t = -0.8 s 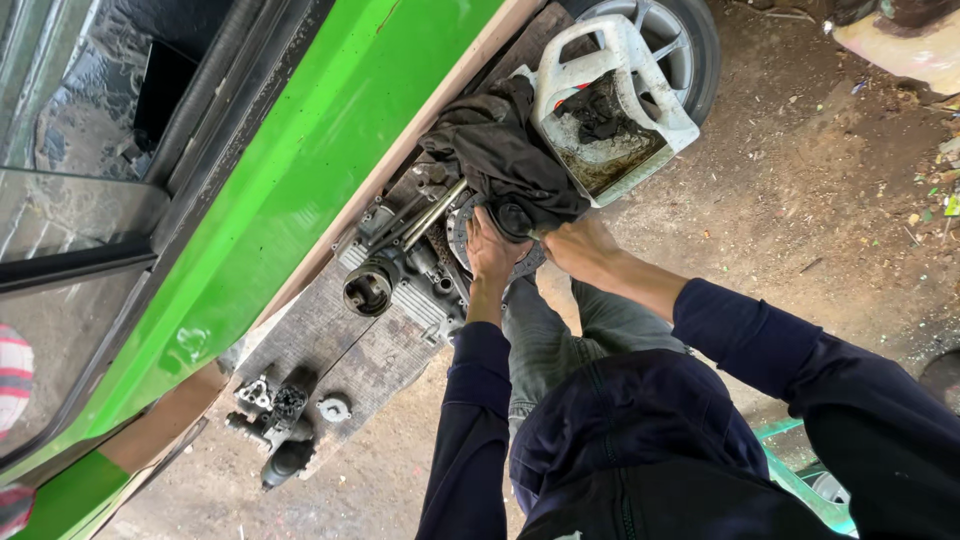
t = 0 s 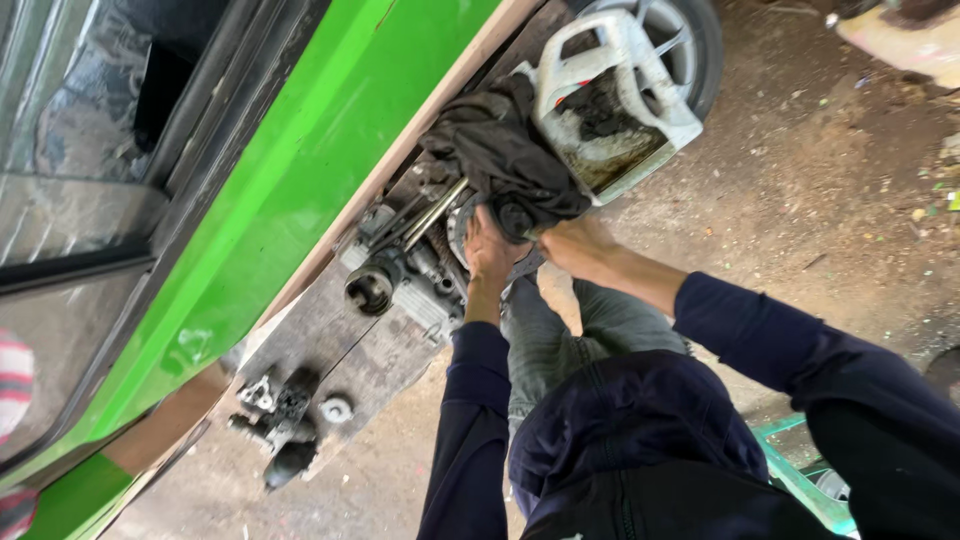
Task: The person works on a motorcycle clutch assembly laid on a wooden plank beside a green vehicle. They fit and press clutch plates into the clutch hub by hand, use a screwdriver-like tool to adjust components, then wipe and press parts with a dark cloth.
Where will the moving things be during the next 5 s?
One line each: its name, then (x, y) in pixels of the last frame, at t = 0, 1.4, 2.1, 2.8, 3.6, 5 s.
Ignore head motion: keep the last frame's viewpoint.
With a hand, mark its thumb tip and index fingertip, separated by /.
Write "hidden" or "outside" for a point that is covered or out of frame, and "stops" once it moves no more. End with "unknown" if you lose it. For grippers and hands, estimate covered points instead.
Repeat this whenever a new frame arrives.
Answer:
screwdriver-like metal tool with black handle: (538, 235) (530, 214) (570, 202) (557, 192) (594, 127) (537, 213)
left hand: (537, 244)/(479, 199) (535, 236)/(478, 193) (532, 236)/(468, 204) (528, 225)/(470, 187) (535, 243)/(474, 228) (519, 238)/(477, 190)
right hand: (542, 243)/(548, 239) (541, 227)/(540, 221) (575, 222)/(585, 203) (566, 209)/(570, 183) (585, 142)/(596, 126) (536, 219)/(556, 204)

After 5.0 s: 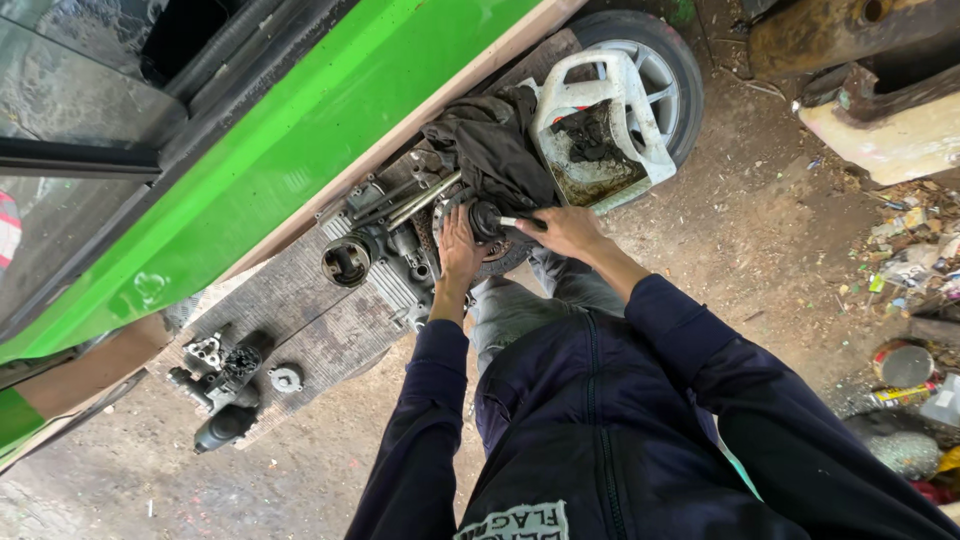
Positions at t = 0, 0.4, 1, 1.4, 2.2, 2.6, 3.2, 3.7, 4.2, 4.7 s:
right hand: (518, 228)/(538, 218) (521, 229)/(540, 216) (523, 230)/(539, 214) (521, 234)/(548, 223) (523, 227)/(559, 232) (538, 224)/(552, 224) (534, 217)/(540, 218) (524, 225)/(556, 230) (513, 224)/(547, 233) (504, 219)/(537, 228)

